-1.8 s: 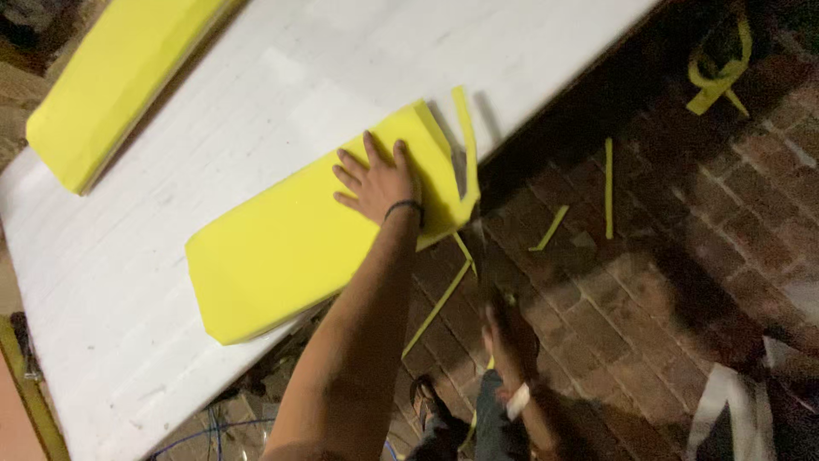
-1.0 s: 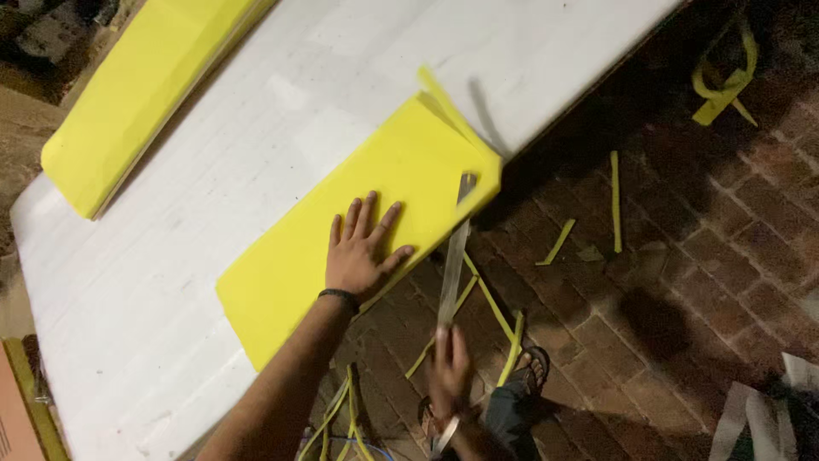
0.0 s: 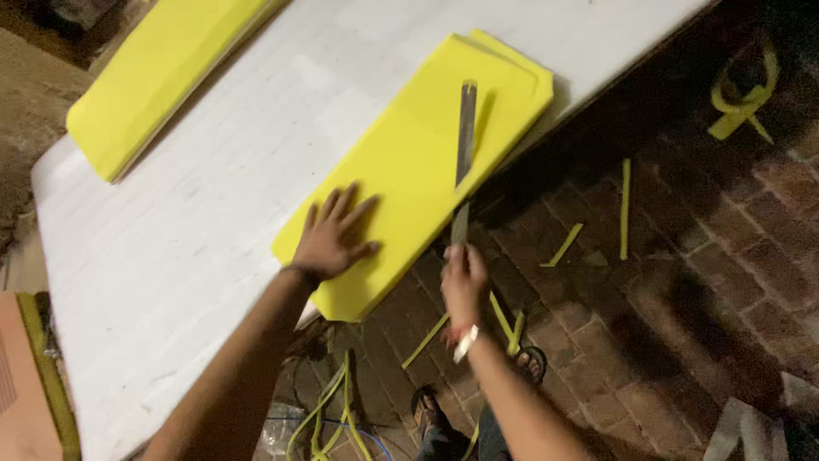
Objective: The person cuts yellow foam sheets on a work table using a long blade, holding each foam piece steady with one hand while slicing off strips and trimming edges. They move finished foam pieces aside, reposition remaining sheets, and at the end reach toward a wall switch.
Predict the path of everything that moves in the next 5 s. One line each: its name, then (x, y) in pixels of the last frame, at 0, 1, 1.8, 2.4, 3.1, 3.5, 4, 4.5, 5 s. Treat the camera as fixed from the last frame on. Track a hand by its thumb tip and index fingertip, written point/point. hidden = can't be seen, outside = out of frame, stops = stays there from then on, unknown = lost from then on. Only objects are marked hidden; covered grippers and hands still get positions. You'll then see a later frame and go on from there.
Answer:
long steel hacksaw blade: (463, 166) (414, 246) (441, 248) (454, 286) (453, 211) (438, 217) (412, 299) (628, 224) (529, 115)
yellow foam panel: (412, 177) (402, 153) (349, 187) (347, 173) (337, 177) (341, 173) (346, 168) (350, 210) (339, 229)
long thin yellow foam strip: (537, 77) (537, 77) (537, 77) (537, 77) (537, 77) (537, 77) (537, 77) (424, 123) (438, 59)
left hand: (383, 246)/(374, 198) (378, 238)/(353, 203) (380, 235)/(340, 227) (411, 255)/(390, 216) (417, 220)/(392, 190) (389, 215)/(385, 188) (355, 198)/(372, 180) (388, 301)/(365, 254) (361, 321)/(338, 285)
right hand: (453, 258)/(444, 262) (417, 337)/(413, 332) (453, 349)/(448, 348) (458, 344)/(451, 350) (438, 307)/(448, 300) (420, 319)/(412, 326) (412, 361)/(406, 378) (583, 317)/(567, 320) (543, 173)/(534, 172)

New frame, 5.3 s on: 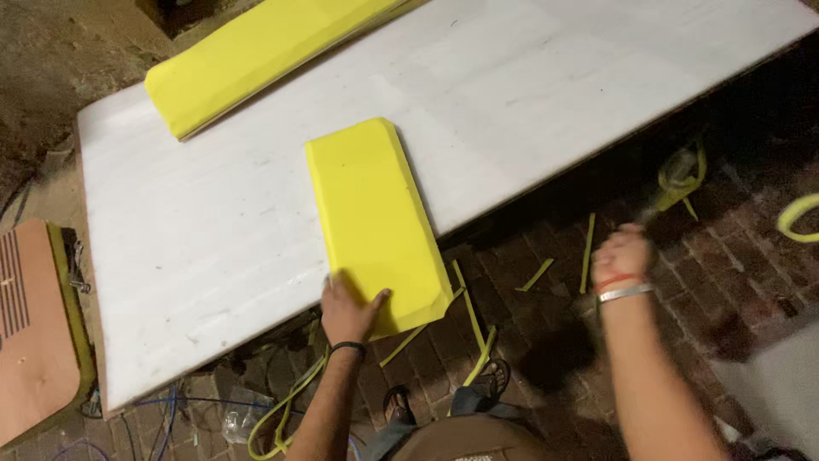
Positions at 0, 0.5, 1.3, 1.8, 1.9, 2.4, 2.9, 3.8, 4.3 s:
long steel hacksaw blade: (665, 190) (470, 108) (437, 99) (318, 139) (292, 155) (201, 221) (215, 223) (445, 262) (418, 282)
yellow foam panel: (376, 228) (365, 190) (298, 63) stops
yellow foam panel with brown GOLD backing: (36, 327) (36, 327) (36, 327) (36, 327) (36, 327) (36, 327) (41, 306) (252, 264) (269, 256)
long thin yellow foam strip: (796, 218) (658, 235) stops
left hand: (384, 296)/(338, 273) (344, 241)/(342, 248) (370, 197)/(373, 199) (305, 275)/(307, 274) (281, 295)/(284, 292) (124, 385)/(122, 391) (48, 375)/(65, 365) (341, 311)/(336, 279) (366, 273)/(356, 237)
right hand: (624, 228)/(629, 222) (484, 175)/(477, 182) (454, 155)/(448, 163) (360, 178)/(359, 190) (340, 190)/(340, 201) (252, 247)/(254, 258) (257, 261)/(259, 270) (444, 326)/(438, 330) (429, 349)/(423, 354)

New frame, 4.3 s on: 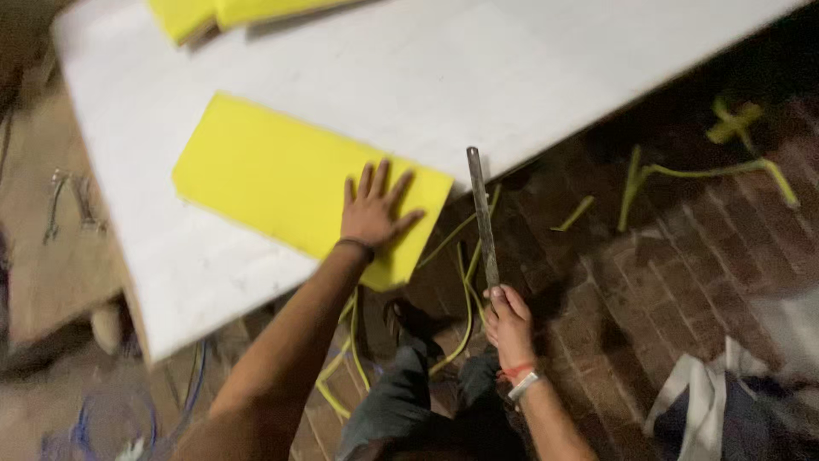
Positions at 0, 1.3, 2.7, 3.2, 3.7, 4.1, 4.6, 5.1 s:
long steel hacksaw blade: (484, 219) (429, 178) (460, 246) (451, 240) (475, 201) (461, 217) (441, 243) (426, 234)
yellow foam panel with brown GOLD backing: (311, 188) (327, 176) (351, 204) (375, 194) (419, 158) stops
left hand: (427, 208)/(412, 167) (408, 172)/(405, 144) (439, 130)/(412, 111) (408, 220)/(397, 179) (463, 162)/(443, 128) (460, 155)/(443, 123) (411, 178)/(410, 141) (385, 214)/(360, 168)
right hand: (498, 292)/(489, 297) (436, 271)/(428, 276) (458, 298)/(451, 298) (441, 293)/(433, 293) (456, 263)/(452, 256) (443, 272)/(441, 271) (432, 299)/(426, 295) (417, 302)/(410, 304)

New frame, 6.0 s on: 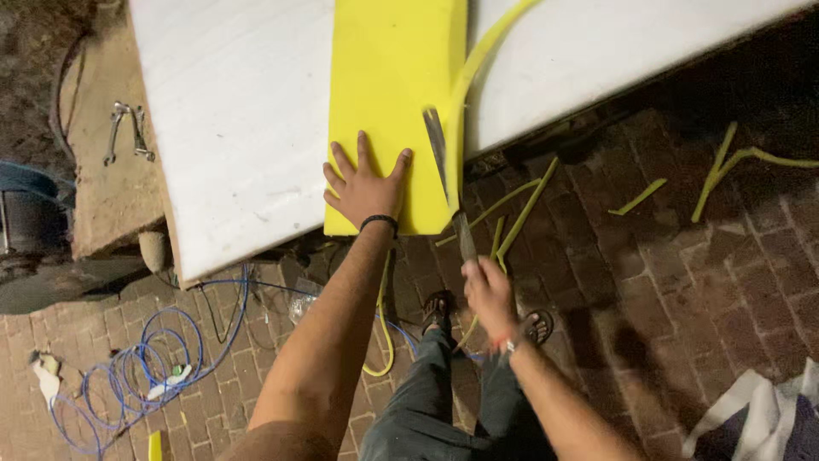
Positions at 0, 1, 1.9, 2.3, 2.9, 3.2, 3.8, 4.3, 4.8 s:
long steel hacksaw blade: (449, 186) (487, 147) (483, 145) (491, 99) (467, 189) (472, 151) (443, 237) (566, 157) outside
yellow foam panel with brown GOLD backing: (397, 102) (387, 109) (372, 116) (368, 117) (366, 112) (370, 113) (370, 116) (370, 129) (373, 130)
long thin yellow foam strip: (484, 49) (484, 49) (484, 49) (484, 49) (484, 49) (484, 49) (484, 49) outside (636, 16)
left hand: (410, 156)/(361, 135) (439, 161)/(425, 122) (439, 136)/(415, 108) (443, 107)/(411, 89) (449, 107)/(412, 88) (435, 97)/(414, 81) (407, 101)/(428, 96) (454, 184)/(443, 129) (390, 242)/(421, 168)
right hand: (468, 279)/(463, 287) (510, 233)/(502, 245) (490, 250)/(482, 258) (493, 192)/(482, 201) (459, 253)/(453, 246) (447, 251)/(448, 248) (443, 307)/(435, 305) (567, 249)/(553, 243) (737, 240)/(727, 238)

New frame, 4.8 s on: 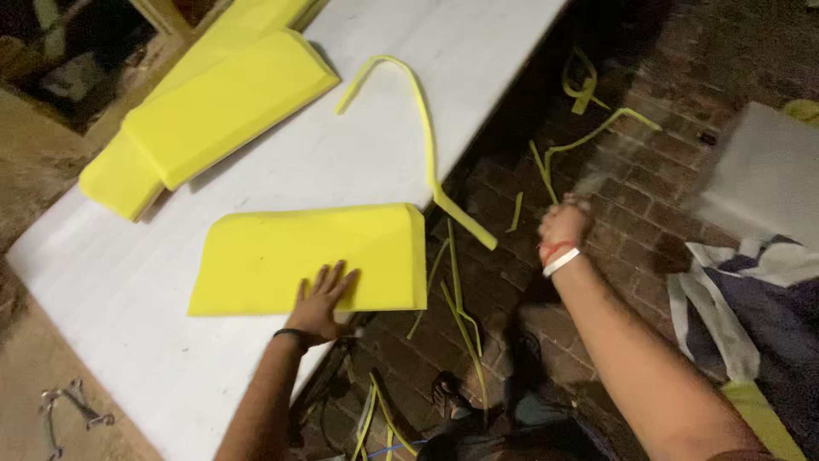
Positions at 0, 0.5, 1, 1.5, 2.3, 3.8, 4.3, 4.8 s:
long steel hacksaw blade: (608, 164) (538, 154) (582, 175) (521, 183) (465, 129) (427, 160) (419, 199) (401, 267)
yellow foam panel with brown GOLD backing: (311, 260) (319, 255) (354, 242) (382, 214) (393, 192) (394, 189) (384, 190) (377, 203)
long thin yellow foam strip: (425, 122) (506, 102) (545, 136) (517, 332) stops
left hand: (368, 331)/(359, 266) (391, 302)/(367, 245) (438, 207)/(396, 188) (413, 215)/(389, 189) (413, 204)/(390, 178) (409, 199)/(389, 175) (368, 258)/(353, 233) (370, 252)/(356, 227)
right hand: (553, 193)/(548, 195) (513, 189)/(511, 187) (567, 214)/(562, 212) (520, 228)/(509, 227) (460, 182)/(451, 189) (431, 233)/(421, 241) (418, 274)/(412, 280) (400, 323)/(395, 322)

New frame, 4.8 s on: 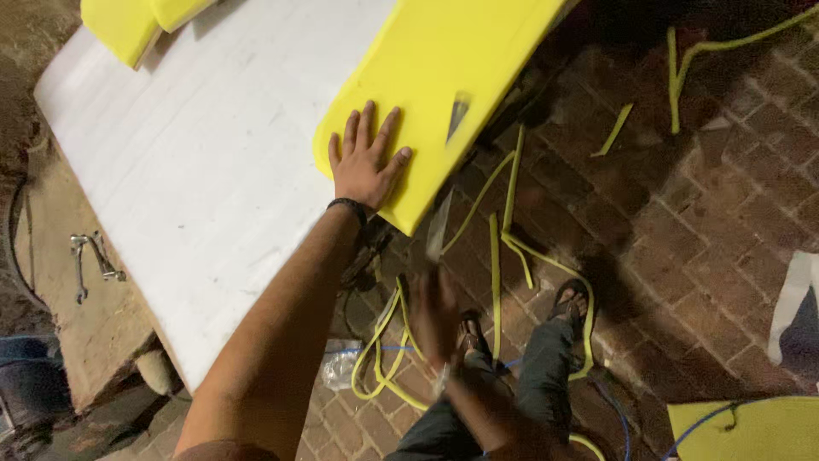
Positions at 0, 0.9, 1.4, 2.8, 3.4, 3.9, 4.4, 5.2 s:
long steel hacksaw blade: (447, 179) (403, 273) (559, 206) outside outside (235, 56) (174, 131) hidden
yellow foam panel with brown GOLD backing: (429, 77) (433, 81) (429, 81) outside outside outside outside hidden
straight yellow foam strip: (505, 74) (505, 74) (543, 214) hidden hidden hidden hidden hidden
left hand: (408, 151)/(396, 112) (382, 113)/(384, 84) (427, 185)/(393, 142) (123, 2)/(150, 9) outside unknown
right hand: (430, 252)/(424, 248) (405, 334)/(404, 324) (542, 304)/(529, 307) (470, 3)/(460, 24) outside/(319, 19) (330, 36)/(344, 59) (265, 117)/(278, 135) outside

